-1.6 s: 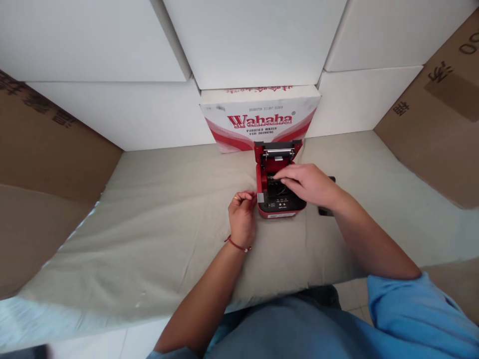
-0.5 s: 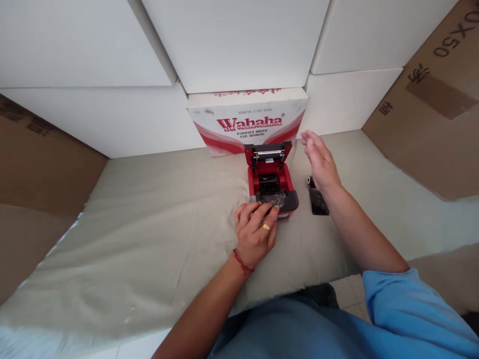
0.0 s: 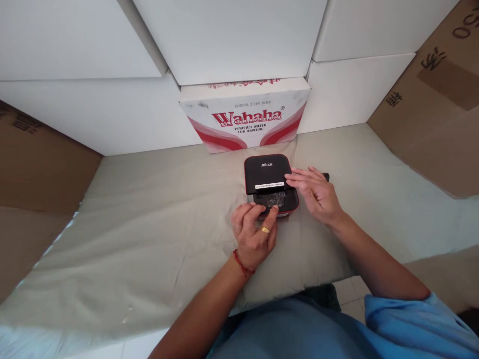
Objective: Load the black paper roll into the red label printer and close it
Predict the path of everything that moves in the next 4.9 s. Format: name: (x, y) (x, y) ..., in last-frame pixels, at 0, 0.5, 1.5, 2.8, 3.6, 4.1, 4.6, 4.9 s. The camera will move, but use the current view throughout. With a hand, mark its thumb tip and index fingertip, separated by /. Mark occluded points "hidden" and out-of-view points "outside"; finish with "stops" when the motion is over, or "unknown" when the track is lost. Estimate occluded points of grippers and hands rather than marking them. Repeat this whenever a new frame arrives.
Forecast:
black paper roll: (268, 180) (268, 180) (268, 180) (264, 184) (314, 159) (300, 181) stops
black paper roll: (326, 177) (326, 177) (326, 177) (326, 177) (326, 177) (319, 179) (324, 178) (268, 179)
left hand: (269, 217)/(281, 208) (242, 196)/(234, 186) (235, 191)/(235, 188) (242, 186)/(240, 201) (242, 184)/(239, 202) (244, 191)/(243, 189) (246, 191)/(241, 190) (245, 202)/(241, 188)
right hand: (299, 182)/(283, 184) (293, 190)/(279, 177) (287, 210)/(274, 208) (266, 180)/(264, 177) (310, 166)/(310, 162) (322, 183)/(313, 174) (331, 188)/(315, 174) (275, 180)/(264, 172)

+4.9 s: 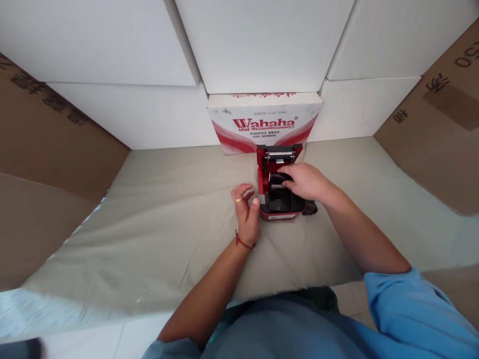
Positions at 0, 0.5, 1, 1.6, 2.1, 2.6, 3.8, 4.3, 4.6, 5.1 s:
black paper roll: (309, 206) (309, 206) (309, 206) (309, 206) (309, 206) (309, 206) (309, 206) (309, 206) (309, 206) (305, 185)
black paper roll: (279, 181) (277, 182) (279, 186) hidden hidden hidden (275, 184) (276, 181) (331, 184) (328, 202)
left hand: (257, 199)/(253, 187) (277, 211)/(278, 200) (276, 211)/(280, 204) (279, 211)/(287, 205) (279, 216)/(284, 208) (258, 193)/(249, 180) (246, 185)/(246, 186) (248, 182)/(246, 186) (251, 183)/(247, 187) (254, 185)/(248, 190)
right hand: (285, 182)/(275, 175) (285, 172)/(277, 170) (305, 153)/(291, 154) (301, 179)/(290, 169) (298, 192)/(287, 187) (300, 202)/(285, 196) (281, 179)/(278, 184) (277, 180)/(275, 178) (329, 188)/(326, 187) (305, 187)/(299, 181)

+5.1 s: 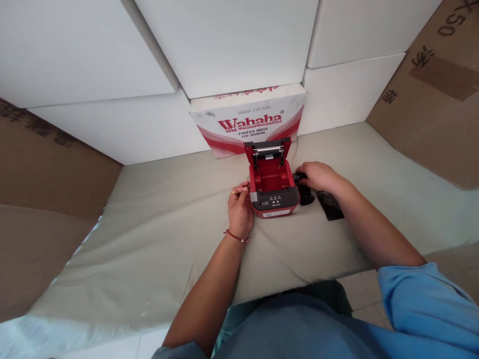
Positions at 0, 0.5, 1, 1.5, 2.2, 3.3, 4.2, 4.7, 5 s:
black paper roll: (301, 178) (287, 176) (270, 180) stops
left hand: (247, 185)/(244, 191) (249, 188)/(244, 189) (250, 188)/(249, 192) (258, 198)/(251, 187) (272, 201)/(251, 187) (251, 192)/(244, 184) (253, 193)/(245, 186) (256, 187)/(248, 177) (254, 182)/(246, 171)
right hand: (302, 180)/(296, 175) (290, 183)/(278, 179) (272, 179)/(263, 176) (283, 212)/(271, 199) (294, 143)/(280, 145) (293, 188)/(278, 183) (278, 188)/(271, 186) (280, 185)/(272, 189) (281, 189)/(273, 192)

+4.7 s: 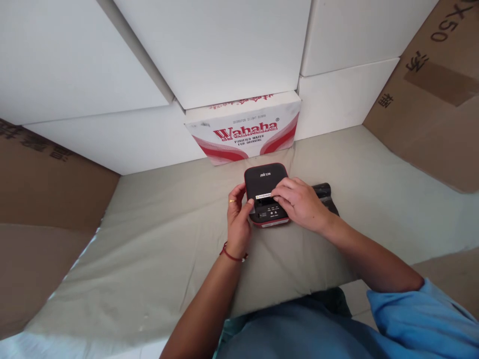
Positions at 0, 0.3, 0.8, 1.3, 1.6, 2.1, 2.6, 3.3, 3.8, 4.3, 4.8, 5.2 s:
black paper roll: (267, 190) (267, 190) (267, 190) (267, 190) (267, 190) (267, 190) (267, 189) (309, 169) (303, 193) stops
black paper roll: (322, 190) (322, 190) (322, 190) (322, 190) (322, 190) (322, 190) (322, 190) (322, 190) (322, 188) (334, 187) (270, 191) (268, 191)
left hand: (252, 198)/(244, 187) (250, 193)/(242, 181) (257, 172)/(247, 161) (251, 208)/(241, 177) (254, 205)/(238, 178) (247, 202)/(242, 184) (248, 199)/(247, 187) stops
right hand: (276, 195)/(269, 199) (278, 199)/(269, 202) (282, 217)/(274, 207) (283, 219)/(272, 209) (282, 217)/(274, 209) (274, 169)/(271, 173) (274, 184)/(272, 188) (305, 181)/(303, 175) (320, 193)/(309, 184) (337, 201)/(320, 184) (273, 192)/(264, 186) (281, 214)/(271, 215)

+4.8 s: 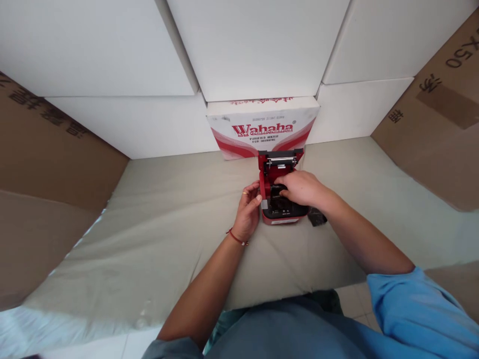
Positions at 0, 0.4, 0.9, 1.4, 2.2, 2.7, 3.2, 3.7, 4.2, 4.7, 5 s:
black paper roll: (279, 189) (280, 189) (280, 189) (280, 189) (280, 189) (280, 189) (280, 189) (280, 189) (278, 188) (290, 183) (345, 183)
left hand: (260, 196)/(258, 186) (261, 195)/(259, 185) (281, 210)/(257, 181) (279, 210)/(253, 185) (261, 199)/(251, 185) (261, 202)/(251, 185) (263, 202)/(253, 183) (263, 202)/(252, 182) (256, 192)/(250, 185) (258, 192)/(252, 186) (250, 187)/(252, 190)
right hand: (282, 191)/(272, 185) (291, 212)/(281, 212) (323, 143)/(312, 131) (305, 201)/(290, 190) (298, 205)/(289, 187) (295, 202)/(286, 195) (291, 214)/(283, 204) (296, 220)/(286, 212) (286, 182)/(281, 186) (299, 190)/(295, 181) (343, 190)/(341, 185)

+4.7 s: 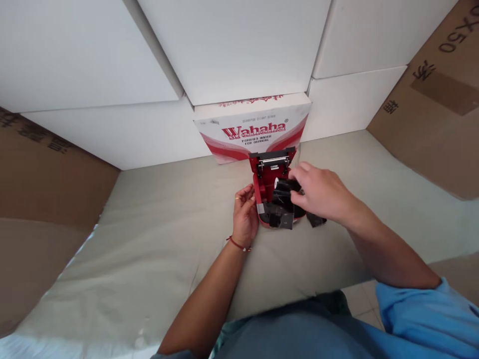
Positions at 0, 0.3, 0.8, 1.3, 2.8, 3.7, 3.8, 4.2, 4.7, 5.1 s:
black paper roll: (315, 217) (315, 217) (312, 193) (343, 185) (278, 193) (278, 193) (278, 193) (278, 193) hidden hidden
black paper roll: (285, 186) (343, 182) (336, 195) stops
left hand: (254, 196)/(248, 189) (245, 191)/(249, 193) (255, 193)/(251, 198) (256, 193)/(251, 198) (277, 211)/(254, 188) (238, 200)/(240, 196) (239, 200)/(242, 196) (247, 201)/(244, 196) (267, 211)/(259, 199) (278, 195)/(280, 194)
right hand: (297, 191)/(292, 182) (343, 187)/(340, 183) (312, 195)/(303, 190) (314, 193)/(312, 178) (312, 155)/(300, 141) (303, 199)/(288, 197) (303, 196)/(289, 195) (295, 175)/(285, 161) (300, 192)/(288, 187) (302, 185)/(287, 181)

